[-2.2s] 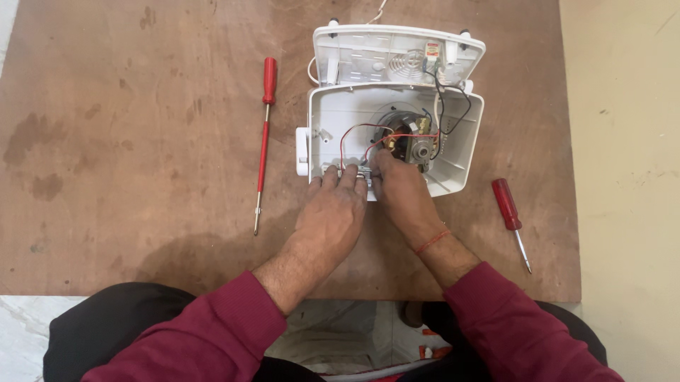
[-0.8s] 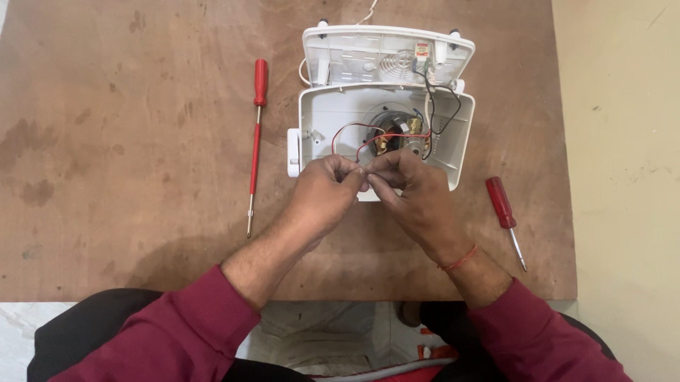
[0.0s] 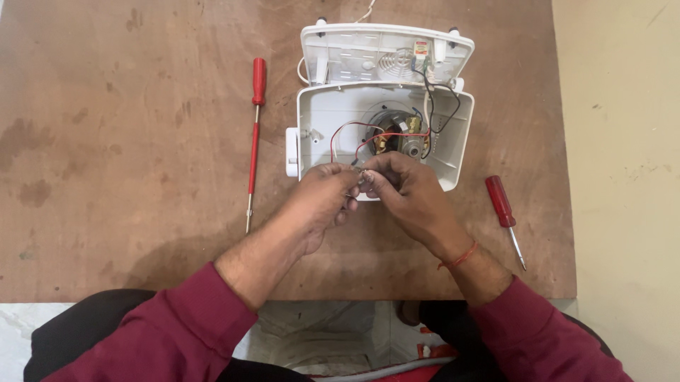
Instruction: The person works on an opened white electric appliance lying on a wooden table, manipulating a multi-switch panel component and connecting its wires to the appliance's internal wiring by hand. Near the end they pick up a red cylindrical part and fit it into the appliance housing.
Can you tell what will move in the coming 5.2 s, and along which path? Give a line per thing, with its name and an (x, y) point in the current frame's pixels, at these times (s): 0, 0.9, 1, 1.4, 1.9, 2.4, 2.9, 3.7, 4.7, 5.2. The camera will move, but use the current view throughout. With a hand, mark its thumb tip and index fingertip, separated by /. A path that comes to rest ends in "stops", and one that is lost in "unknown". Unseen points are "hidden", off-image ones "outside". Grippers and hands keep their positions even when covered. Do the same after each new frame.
left hand: (361, 175)/(361, 181) (339, 204)/(350, 176) (339, 201)/(350, 173) stops

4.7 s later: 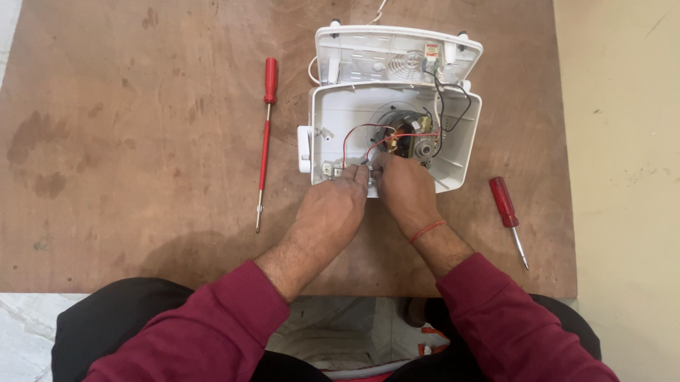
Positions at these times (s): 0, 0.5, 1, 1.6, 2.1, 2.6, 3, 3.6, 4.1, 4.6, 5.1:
short red-handled screwdriver: (508, 213) (508, 213) (508, 213) (508, 213) (508, 213) (513, 187) (527, 98) (433, 119) (428, 122) (426, 125) (424, 126)
left hand: (349, 196)/(358, 172) (350, 196)/(359, 172) (350, 196)/(359, 176) (349, 197)/(359, 172) (349, 195)/(360, 170) (366, 184)/(369, 161) (394, 144)/(391, 118) (388, 159)/(393, 137) (386, 162)/(391, 140) stops
right hand: (378, 172)/(378, 172) (378, 173)/(376, 171) (378, 173)/(377, 172) (389, 176)/(391, 168) (491, 158)/(513, 157) (496, 177)/(509, 177) (525, 95)/(537, 74) (407, 137)/(429, 101) (404, 142)/(422, 109) (403, 145)/(419, 112) (402, 145)/(418, 113)

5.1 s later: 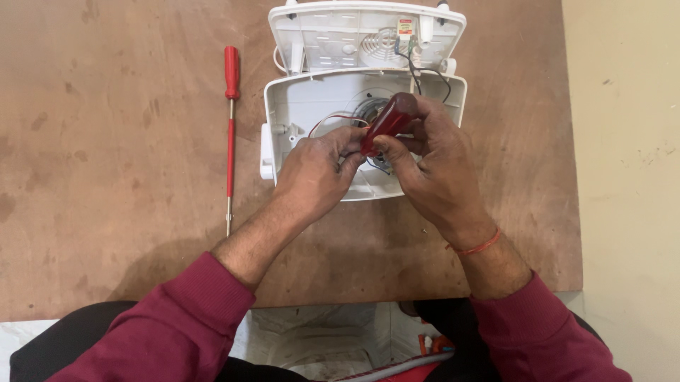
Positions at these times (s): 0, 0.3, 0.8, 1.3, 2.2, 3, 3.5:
short red-handled screwdriver: (385, 128) (384, 128) (382, 129) (376, 135) (374, 139) (373, 143) (370, 145)
right hand: (379, 140)/(395, 102) (378, 140)/(394, 102) (377, 142)/(393, 104) (368, 146)/(387, 119) (383, 140)/(396, 106) (383, 147)/(396, 115) (383, 143)/(385, 111)

